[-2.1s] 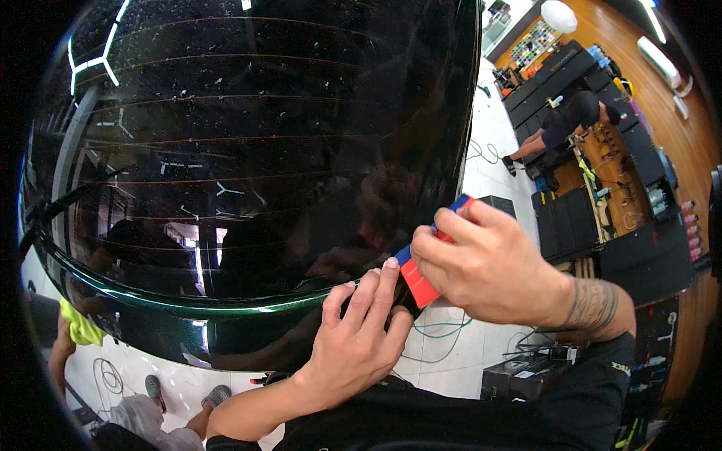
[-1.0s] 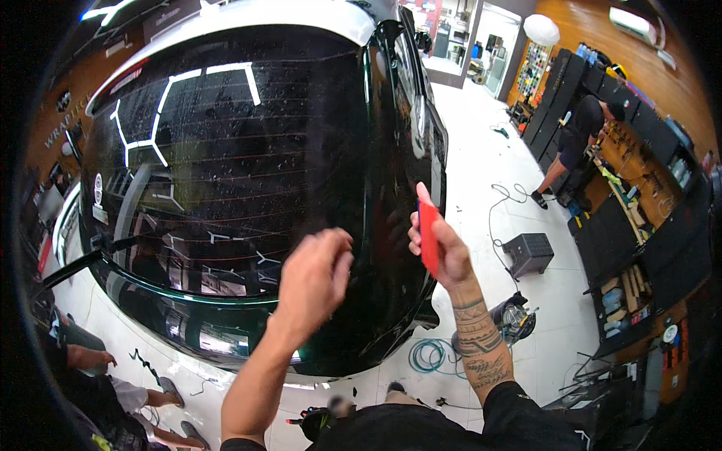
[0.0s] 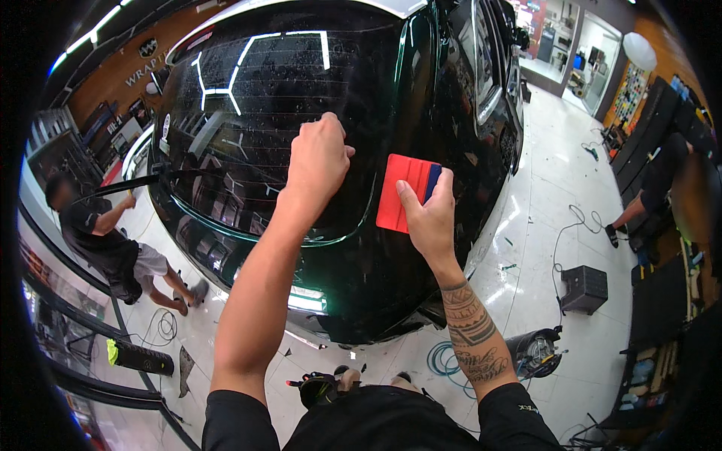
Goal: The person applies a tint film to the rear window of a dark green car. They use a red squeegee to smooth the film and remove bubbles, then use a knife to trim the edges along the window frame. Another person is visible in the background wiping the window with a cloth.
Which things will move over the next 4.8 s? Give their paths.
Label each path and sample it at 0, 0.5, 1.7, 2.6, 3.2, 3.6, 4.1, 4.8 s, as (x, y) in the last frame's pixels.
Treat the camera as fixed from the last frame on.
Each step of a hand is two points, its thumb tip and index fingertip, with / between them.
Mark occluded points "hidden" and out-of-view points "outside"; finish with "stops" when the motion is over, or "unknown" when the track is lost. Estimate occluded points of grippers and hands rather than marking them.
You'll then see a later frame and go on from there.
red squeegee with blue edge: (407, 194) (423, 203) (338, 260) (371, 242) (418, 179) (419, 205) (429, 170) (440, 113)
left hand: (346, 148)/(335, 140) (351, 147)/(347, 140) (318, 246)/(323, 238) (354, 299)/(353, 245) (372, 288)/(373, 236) (369, 297)/(376, 241) (366, 297)/(376, 240) (370, 300)/(382, 244)
right hand: (398, 181)/(419, 177) (422, 201)/(440, 184) (353, 268)/(343, 255) (380, 239)/(385, 232) (421, 194)/(418, 182) (420, 190)/(434, 186) (432, 151)/(444, 153) (434, 91)/(451, 95)

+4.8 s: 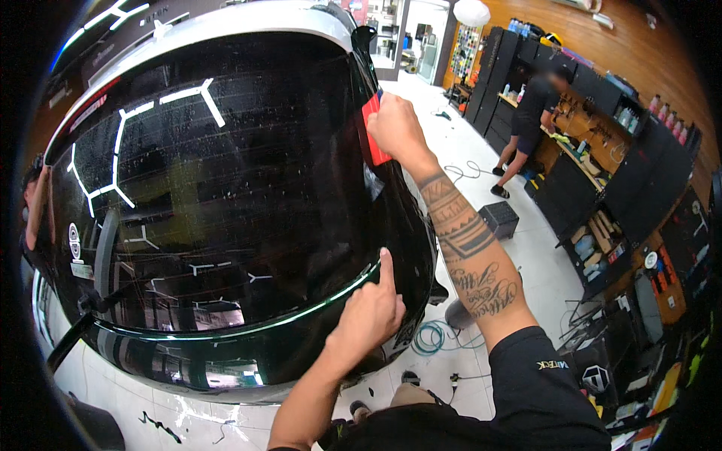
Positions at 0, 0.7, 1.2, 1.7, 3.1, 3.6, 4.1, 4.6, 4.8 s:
red squeegee with blue edge: (376, 129) (370, 118) (369, 113) (359, 93) (352, 75) (356, 72) (351, 72) (347, 72) (343, 77)
left hand: (396, 300)/(378, 252) (361, 167)/(353, 158) (354, 148)/(348, 131) (355, 157)/(341, 156) (352, 179)/(351, 174) (321, 89)/(312, 78) (320, 68)/(310, 70) (324, 68)/(314, 70) (323, 70)/(317, 69)
right hand: (369, 112)/(380, 111) (366, 100)/(376, 101) (368, 97)/(375, 100) (361, 78)/(363, 80) (349, 58)/(353, 61) (362, 76)/(352, 71) (335, 57)/(336, 58) (341, 54)/(346, 59) (337, 56)/(343, 59)

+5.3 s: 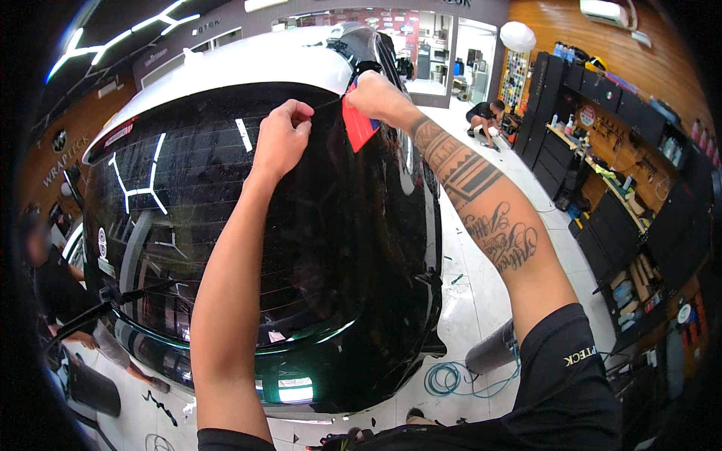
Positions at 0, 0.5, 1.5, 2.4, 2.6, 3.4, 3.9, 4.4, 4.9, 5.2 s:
red squeegee with blue edge: (359, 122) (360, 126) (344, 153) (344, 179) (344, 199) (344, 197) (347, 221) (359, 230) (368, 252) (369, 250)
left hand: (304, 124)/(307, 115) (353, 182)/(334, 185) (324, 199)/(310, 198) (339, 221)/(313, 226) (334, 250)/(313, 246) (330, 242)/(319, 239) (337, 255)/(320, 238) (339, 270)/(330, 277) (341, 293)/(325, 249) (340, 294)/(326, 245)
right hand: (351, 99)/(357, 101) (355, 100)/(360, 102) (346, 139)/(346, 142) (343, 164)/(351, 163) (340, 180)/(349, 177) (341, 181)/(351, 174) (343, 207)/(356, 200) (355, 225)/(367, 215) (363, 249)/(378, 235) (364, 251)/(380, 234)

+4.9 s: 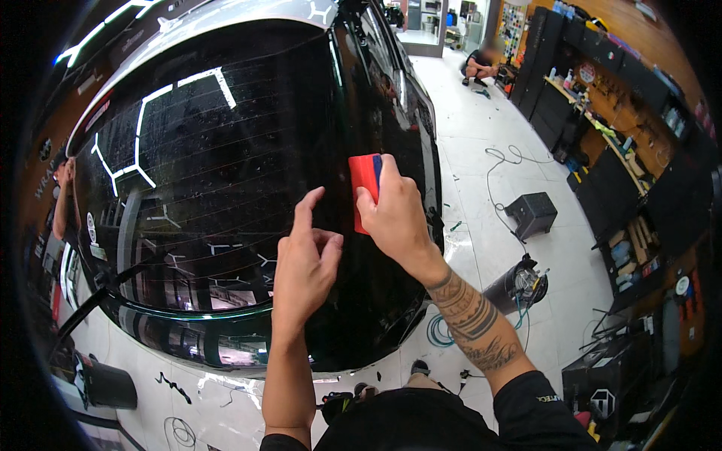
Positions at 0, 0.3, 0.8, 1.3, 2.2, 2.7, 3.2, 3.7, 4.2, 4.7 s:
red squeegee with blue edge: (364, 189) (365, 187) (357, 164) (310, 354) hidden hidden hidden hidden hidden hidden
slim metal utility knife: hidden hidden hidden hidden (580, 222) (407, 123) (352, 95) (334, 92) stops
left hand: (337, 236)/(317, 188) (336, 237)/(318, 184) (336, 241)/(328, 188) (361, 367)/(280, 299) (393, 353)/(392, 345) (306, 112)/(311, 74) (308, 126)/(310, 85) (299, 183)/(320, 157) unknown
right hand: (359, 186)/(375, 170) (360, 188)/(377, 169) (353, 157)/(367, 144) (356, 393)/(300, 336) (577, 217)/(566, 190) (417, 147)/(397, 127) (360, 115)/(356, 131) (337, 113)/(344, 123) stops

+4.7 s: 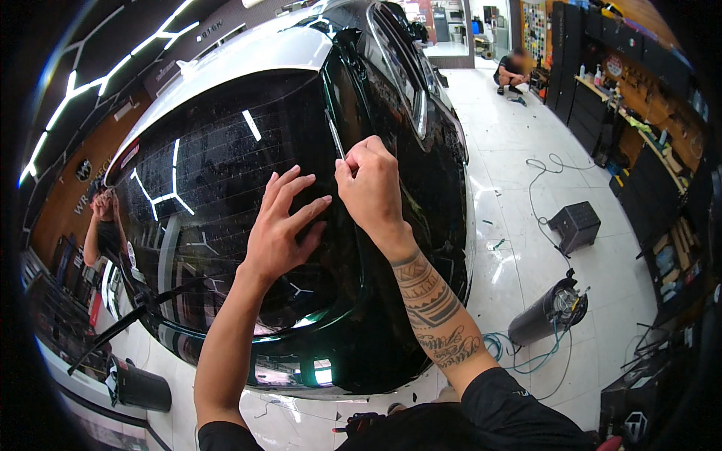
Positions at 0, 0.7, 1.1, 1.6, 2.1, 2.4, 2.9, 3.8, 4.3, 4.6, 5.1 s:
slim metal utility knife: (337, 140) (335, 152) (329, 151) (326, 162) (330, 178) (338, 196) (353, 193) (357, 223) (360, 241) (364, 243) (363, 252)
left hand: (313, 225)/(330, 201) (316, 224)/(328, 201) (310, 226)/(323, 202) (302, 226)/(316, 204) (302, 228)/(318, 203) (305, 226)/(321, 201) (315, 225)/(329, 200) (318, 223)/(330, 200) (317, 222)/(329, 200) (323, 236)/(334, 205) (324, 255)/(334, 233)
right hand: (339, 160)/(348, 167) (333, 171)/(339, 175) (328, 176)/(332, 178) (324, 190)/(329, 190) (330, 210)/(333, 209) (339, 222)/(345, 224) (357, 214)/(358, 219) (361, 251)/(365, 254) (365, 267)/(369, 273) (371, 270)/(372, 276) (369, 279)/(374, 287)

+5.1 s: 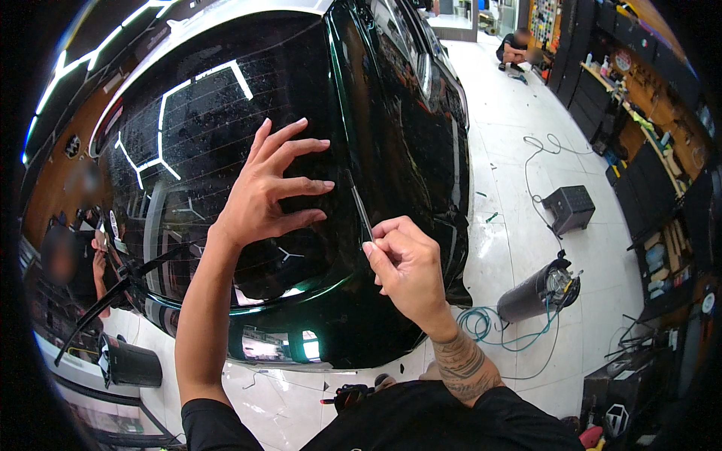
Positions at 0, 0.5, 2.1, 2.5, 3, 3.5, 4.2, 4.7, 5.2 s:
slim metal utility knife: (362, 213) (368, 247) (409, 309) (483, 253) (510, 234) (502, 223) (490, 402) hidden hidden
dark film offcut: hidden hidden (340, 216) (280, 162) (122, 169) (269, 428) hidden hidden hidden
left hand: (318, 216)/(331, 191) (319, 211)/(330, 193) (341, 240)/(352, 219) (242, 170)/(240, 167) (129, 160)/(137, 166) outside/(266, 449) (381, 421)/(384, 421) (372, 425)/(372, 421) (339, 433)/(342, 429)
right hand: (368, 244)/(373, 253) (371, 276)/(377, 282) (392, 344)/(391, 339) (480, 268)/(471, 270) (522, 244)/(509, 247) (513, 234)/(501, 245) (528, 378)/(510, 392) outside (380, 438)/(349, 410)

